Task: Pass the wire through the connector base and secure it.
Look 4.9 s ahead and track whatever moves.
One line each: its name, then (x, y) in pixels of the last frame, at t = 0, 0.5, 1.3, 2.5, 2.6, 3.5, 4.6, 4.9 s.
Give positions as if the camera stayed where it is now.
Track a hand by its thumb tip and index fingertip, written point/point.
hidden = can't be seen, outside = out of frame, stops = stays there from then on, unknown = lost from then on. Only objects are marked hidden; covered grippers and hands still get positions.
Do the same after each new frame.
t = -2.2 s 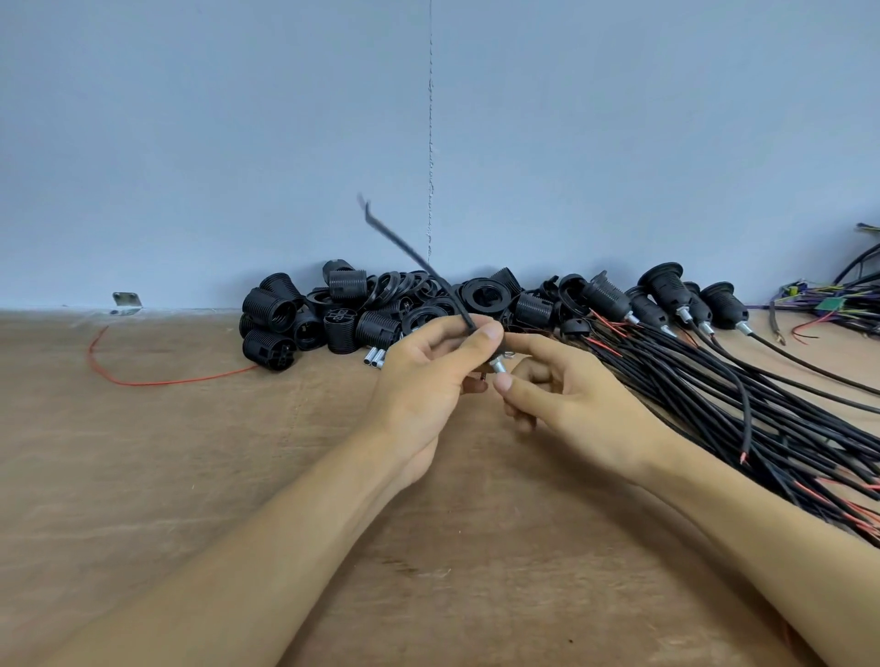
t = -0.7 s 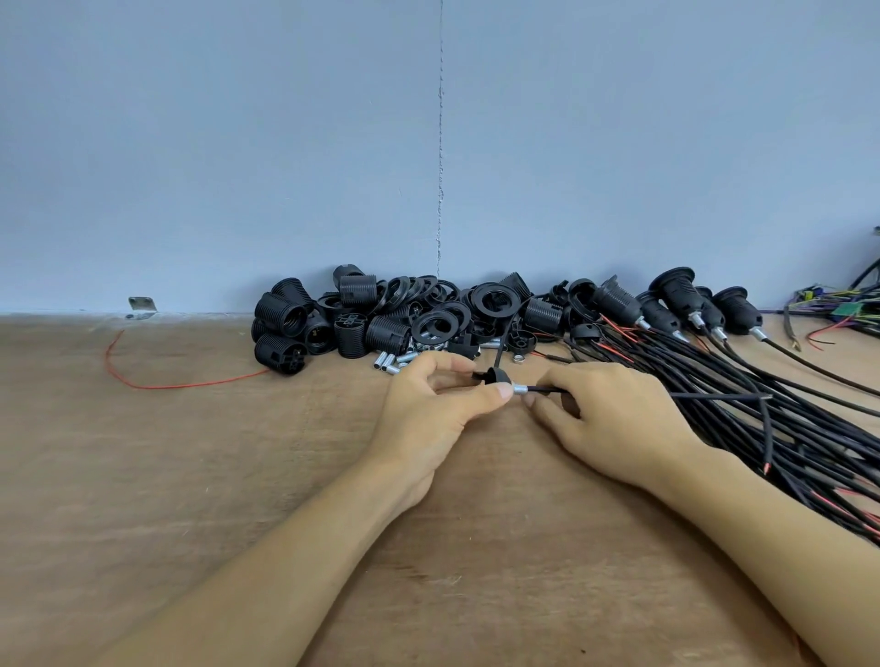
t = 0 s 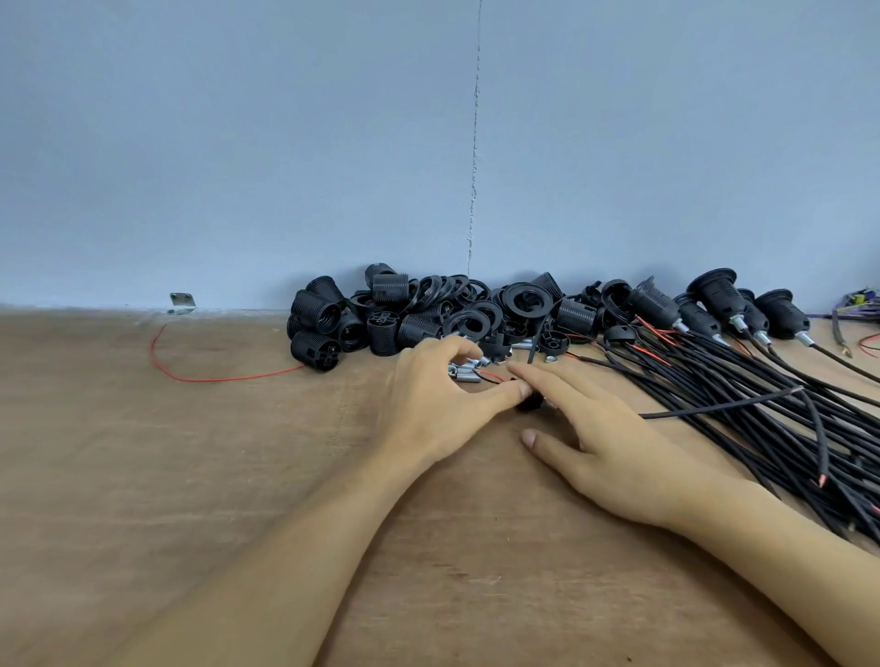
black connector base cap with metal stem: (529, 397) (516, 397) (493, 404) (580, 357) (583, 374) (611, 401) stops
black cable with red and black wires: (667, 414) (660, 421) (661, 454) hidden hidden (853, 494) stops
black threaded connector housing: (314, 311) (314, 311) (311, 308) (492, 363) (489, 371) (511, 398) (521, 398) (520, 400)
left hand: (526, 380)/(491, 363) (439, 346)/(448, 344) (339, 329)/(313, 284) (501, 391)/(497, 336) (493, 399)/(498, 346) (495, 389)/(518, 371) (529, 424)/(531, 375) (532, 424)/(535, 377)
right hand: (527, 432)/(505, 370) (519, 413)/(490, 375) (488, 413)/(470, 383) (563, 368)/(564, 361) (561, 388)/(565, 383) (571, 395)/(574, 395) (558, 394)/(575, 407) (559, 399)/(578, 412)

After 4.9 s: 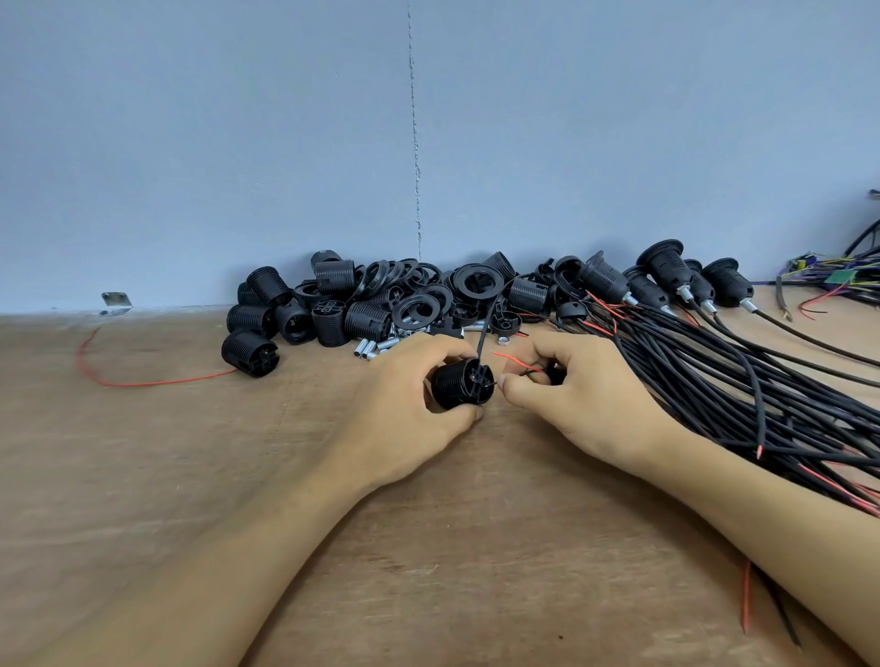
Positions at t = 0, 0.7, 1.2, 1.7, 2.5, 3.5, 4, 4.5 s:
black connector base cap with metal stem: (554, 373) (552, 380) (549, 381) (551, 381) (548, 384) (550, 382) (547, 383) (550, 408)
black cable with red and black wires: (777, 451) (766, 450) (758, 447) (760, 449) (760, 448) (763, 449) stops
left hand: (478, 407)/(478, 359) (485, 407)/(479, 359) (488, 411)/(479, 364) (492, 410)/(479, 360) (500, 406)/(485, 362) (497, 407)/(484, 360) (499, 408)/(488, 359) (489, 402)/(475, 356)
right hand: (503, 380)/(520, 392) (500, 380)/(509, 392) (497, 379)/(510, 395) (497, 377)/(504, 389) (505, 378)/(505, 393) (507, 374)/(506, 388) (508, 375)/(511, 391) (506, 361)/(500, 372)

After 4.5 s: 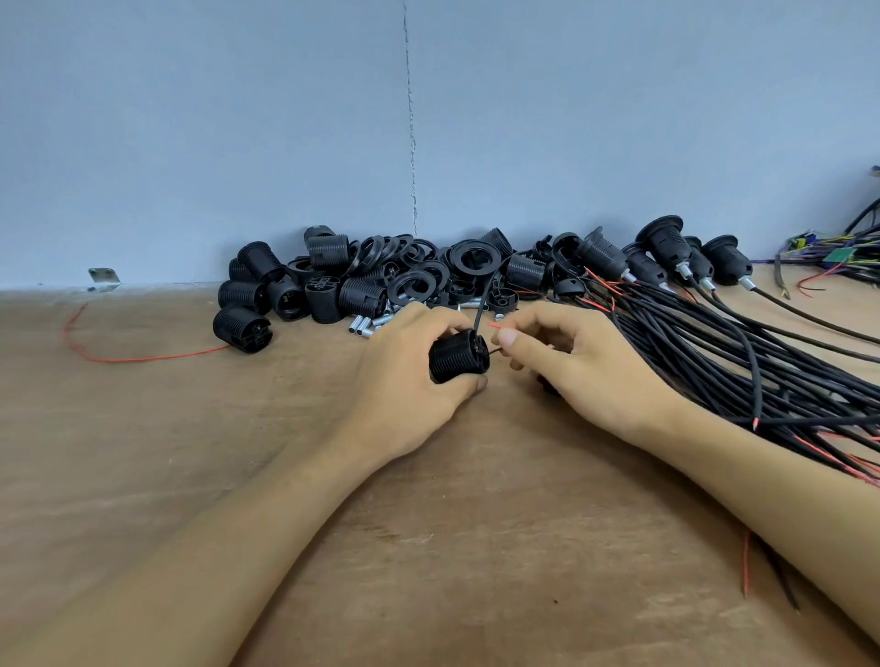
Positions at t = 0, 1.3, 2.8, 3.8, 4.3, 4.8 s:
black connector base cap with metal stem: (546, 382) (549, 358) (555, 355) hidden hidden (550, 365)
black cable with red and black wires: (763, 422) (756, 423) (756, 422) (761, 424) (751, 425) (716, 452)
left hand: (484, 377)/(471, 331) (483, 379)/(464, 346) (504, 380)/(479, 342) (500, 388)/(478, 346) (502, 389)/(477, 348) (478, 359)/(458, 330)
right hand: (502, 335)/(496, 346) (498, 363)/(509, 377) (496, 349)/(498, 355) (501, 353)/(500, 360) (497, 356)/(501, 370) (500, 388)/(512, 338)

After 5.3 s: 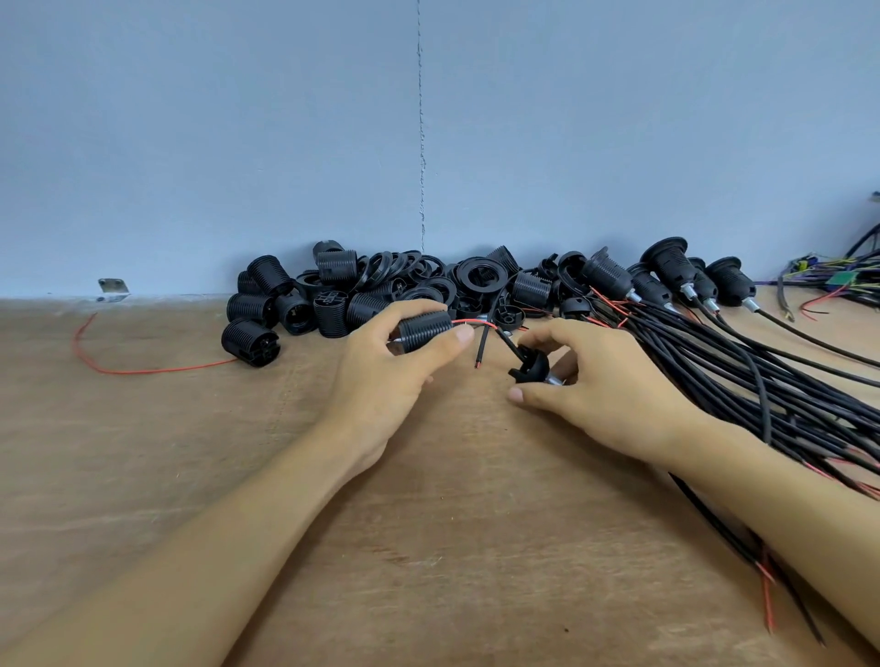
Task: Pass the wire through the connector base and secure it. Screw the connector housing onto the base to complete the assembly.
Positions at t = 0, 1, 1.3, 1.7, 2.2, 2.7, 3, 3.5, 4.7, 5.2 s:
black connector base cap with metal stem: (532, 367) (527, 347) (523, 351) (525, 359) (516, 368) (514, 362) (513, 367) (513, 376) (509, 375) (517, 366)
black cable with red and black wires: (694, 502) (669, 494) (675, 497) (677, 497) (670, 496) (661, 496) (660, 499) (663, 508) (663, 521) (683, 484)
black threaded connector housing: (425, 331) (438, 325) (457, 335) (469, 347) (467, 351) (470, 352) (471, 355) (471, 361) (477, 364) (487, 367)
left hand: (469, 331)/(447, 305) (455, 320)/(440, 295) (476, 327)/(467, 301) (489, 349)/(473, 315) (487, 344)/(473, 323) (486, 329)/(477, 339) (494, 332)/(480, 340) (524, 376)/(491, 363) (523, 362)/(495, 364) (493, 378)/(487, 340)
right hand: (508, 393)/(513, 344) (514, 372)/(523, 298) (510, 378)/(514, 299) (517, 386)/(506, 311) (511, 394)/(496, 319) (498, 390)/(495, 309) (492, 394)/(495, 316) (505, 398)/(475, 346) (501, 395)/(483, 355) (514, 388)/(493, 334)

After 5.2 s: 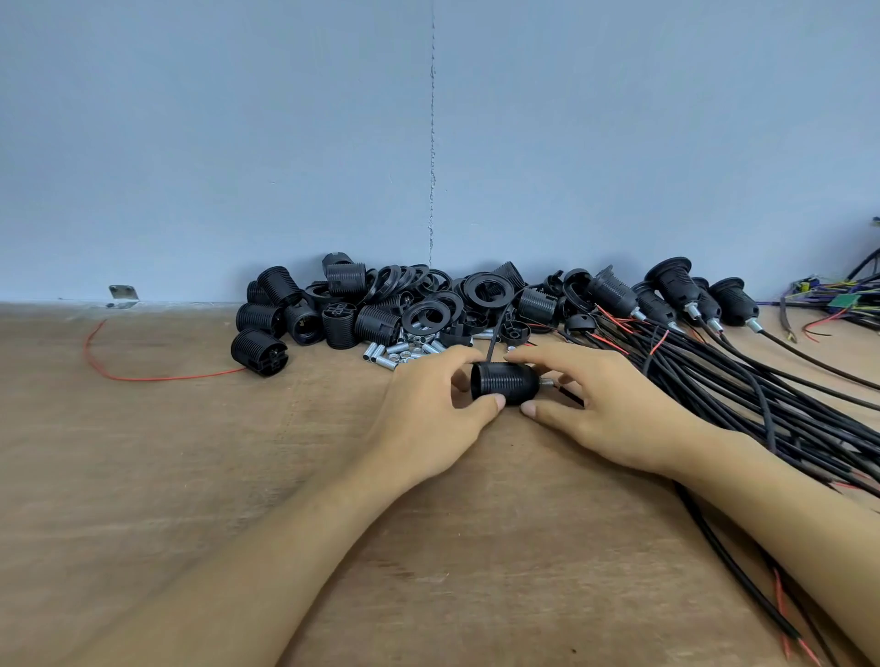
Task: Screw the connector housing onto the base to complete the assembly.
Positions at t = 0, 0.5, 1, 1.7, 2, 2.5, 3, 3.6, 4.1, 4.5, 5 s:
black connector base cap with metal stem: (524, 382) (516, 379) (513, 382) (511, 376) (524, 371) (526, 377) (532, 366) (527, 375) (542, 358) (524, 379) (537, 360)
black cable with red and black wires: (689, 505) (662, 465) (666, 473) (672, 483) (688, 509) (689, 508) (684, 505) (689, 509) (681, 497) (689, 510) (681, 500)
black threaded connector housing: (494, 382) (486, 380) (485, 379) (484, 375) (492, 368) (496, 375) (502, 359) (496, 374) (510, 352) (494, 381) (507, 354)
black plastic collar ring: (426, 316) (426, 316) (428, 310) (463, 350) (464, 363) (473, 364) (482, 352) (474, 373) (493, 352) (472, 383) (487, 354)
left hand: (500, 394)/(494, 355) (492, 388)/(479, 351) (472, 391)/(465, 370) (472, 366)/(446, 389) (483, 384)/(453, 399) (472, 355)/(472, 390) (476, 376)/(493, 363) (466, 369)/(465, 324) (476, 351)/(477, 334) (465, 327)/(494, 342) (458, 327)/(484, 360)
right hand: (520, 404)/(501, 350) (481, 327)/(467, 311) (447, 324)/(427, 317) (495, 376)/(488, 325) (522, 390)/(511, 351) (522, 398)/(512, 358) (528, 383)/(516, 357) (524, 388)/(514, 357) (539, 367)/(527, 348) (525, 393)/(511, 361) (535, 368)/(525, 349)

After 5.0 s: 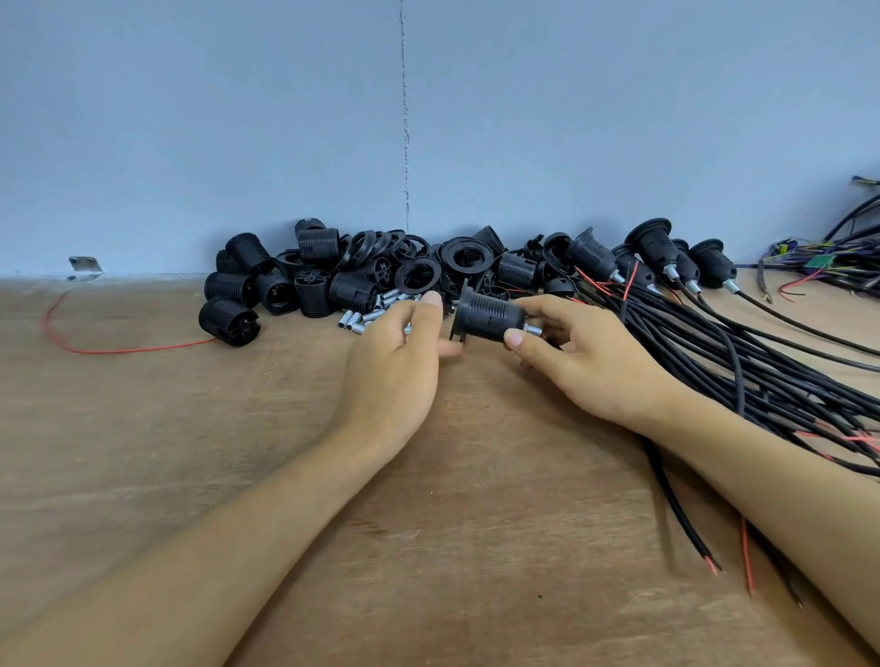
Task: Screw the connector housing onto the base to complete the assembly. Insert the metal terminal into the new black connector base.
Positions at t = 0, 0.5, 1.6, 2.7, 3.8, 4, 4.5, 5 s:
black connector base cap with metal stem: (513, 322) (507, 331) (515, 316) (521, 281) (555, 89) (548, 62) (490, 12) (637, 225)
black cable with red and black wires: (652, 454) (655, 460) (651, 455) (633, 424) (555, 323) (565, 294) (814, 120) (864, 364)
black threaded connector housing: (483, 316) (478, 332) (487, 312) (497, 272) (562, 62) (548, 29) (456, 8) (620, 213)
black plastic collar ring: (461, 315) (458, 331) (467, 308) (481, 266) (564, 43) (548, 8) (433, 4) (609, 203)
left hand: (430, 288)/(458, 322) (418, 275)/(458, 304) (429, 289)/(459, 319) (569, 405)/(570, 383) (570, 425)/(583, 409) (572, 429)/(583, 414) (577, 431)/(591, 409) (570, 430)/(581, 411)
right hand: (511, 330)/(501, 312) (507, 341)/(499, 314) (512, 330)/(503, 304) (514, 295)/(519, 266) (553, 93)/(540, 99) (547, 63)/(536, 75) (486, 38)/(500, 46) (626, 235)/(650, 228)

